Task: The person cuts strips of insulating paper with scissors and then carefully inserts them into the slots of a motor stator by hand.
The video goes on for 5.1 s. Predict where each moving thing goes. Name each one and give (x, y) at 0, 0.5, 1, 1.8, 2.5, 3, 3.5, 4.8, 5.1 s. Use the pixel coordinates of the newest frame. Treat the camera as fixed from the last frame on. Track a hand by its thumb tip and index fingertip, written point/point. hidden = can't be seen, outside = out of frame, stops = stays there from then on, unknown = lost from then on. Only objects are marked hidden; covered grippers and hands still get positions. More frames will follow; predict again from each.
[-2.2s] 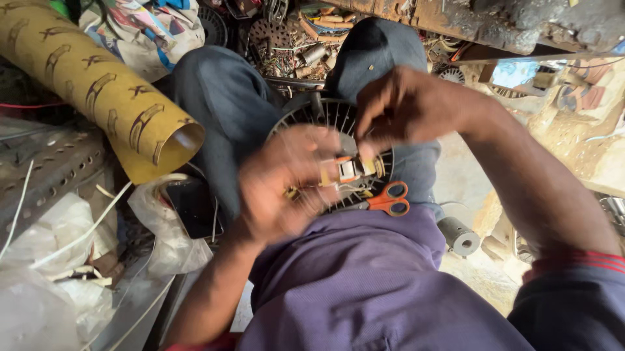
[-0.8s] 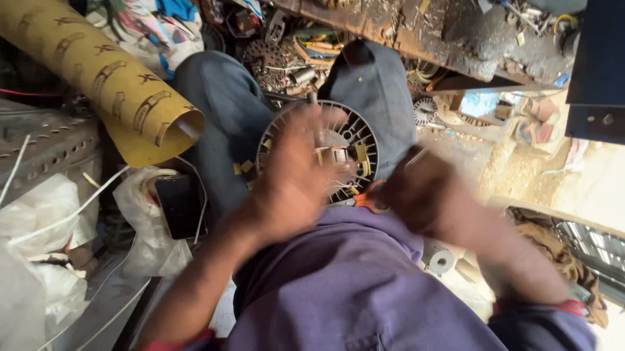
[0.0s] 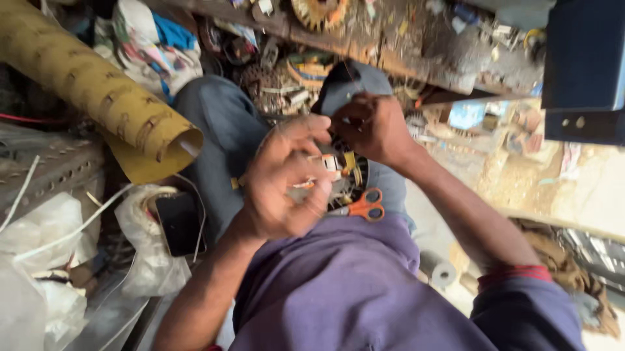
left hand: (334, 154)/(335, 135) (328, 181)/(329, 157) (326, 169)/(332, 154) (333, 157)/(329, 151) (325, 147)/(317, 140) (320, 186)/(324, 173) (313, 144)/(316, 134) (321, 178)/(328, 167) (330, 134)/(320, 122)
right hand: (340, 125)/(343, 116) (355, 153)/(357, 142) (375, 197)/(366, 190) (343, 124)/(345, 119) (328, 142)/(339, 135) (353, 155)/(350, 154) (353, 215)/(353, 204) (355, 182)/(355, 177) (339, 106)/(339, 100)

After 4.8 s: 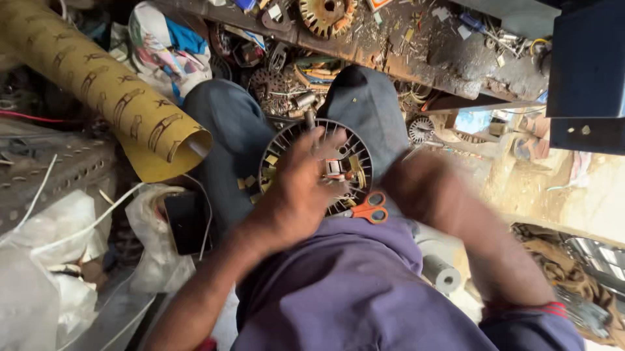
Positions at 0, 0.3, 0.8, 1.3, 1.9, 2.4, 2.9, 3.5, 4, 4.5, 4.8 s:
thin copper wire: hidden hidden (356, 90) (350, 91) (343, 96) hidden hidden hidden hidden (371, 79) (368, 79)
left hand: (324, 184)/(330, 173) (333, 141)/(324, 128) (332, 151)/(333, 142) (334, 187)/(337, 179) (333, 183)/(335, 178) (331, 199)/(334, 176) (346, 181)/(356, 167) (324, 162)/(328, 153) (302, 127)/(308, 121) (347, 162)/(342, 159) (341, 135)/(338, 127)
right hand: (359, 187)/(359, 183) (342, 112)/(343, 106) (345, 117)/(350, 116) (358, 145)/(361, 141) (350, 141)/(352, 138) (360, 195)/(367, 182) (332, 133)/(337, 132) (336, 110)/(343, 105) (343, 187)/(336, 176) (352, 127)/(352, 122) (357, 181)/(364, 171)

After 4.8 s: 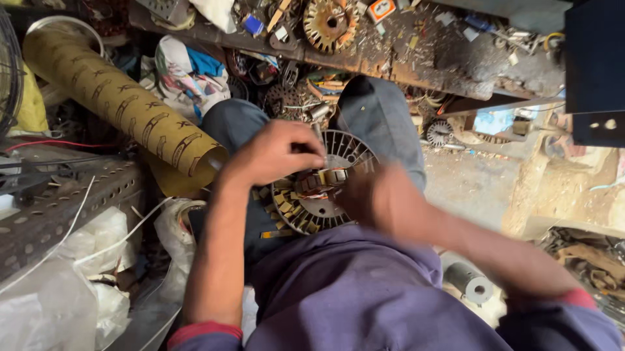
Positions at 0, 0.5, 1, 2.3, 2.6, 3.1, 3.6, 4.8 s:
thin copper wire: (353, 101) (350, 102) (346, 103) hidden (338, 117) (333, 92) (348, 93) hidden
left hand: (329, 156)/(326, 149) (334, 152)/(326, 144) (335, 168)/(333, 163) (335, 144)/(323, 136) (311, 163)/(312, 155) (316, 159)/(311, 149) (330, 187)/(324, 153) (339, 191)/(340, 180)
right hand: (350, 199)/(356, 189) (350, 142)/(344, 131) (345, 132)/(344, 130) (340, 125)/(345, 122) (333, 183)/(324, 178) (327, 119)/(329, 115) (349, 149)/(350, 145) (360, 167)/(368, 162)

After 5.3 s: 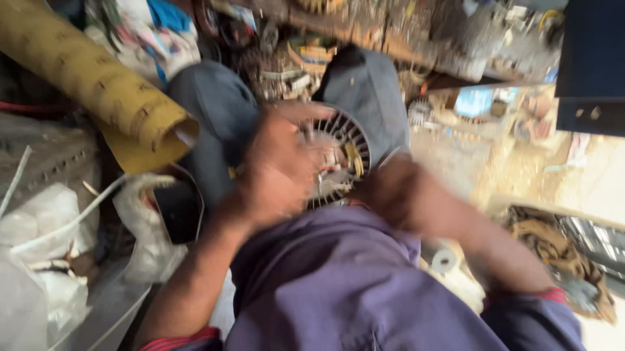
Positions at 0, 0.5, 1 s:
right hand: (371, 192)/(369, 190) (351, 221)/(354, 217) (333, 128)/(332, 124)

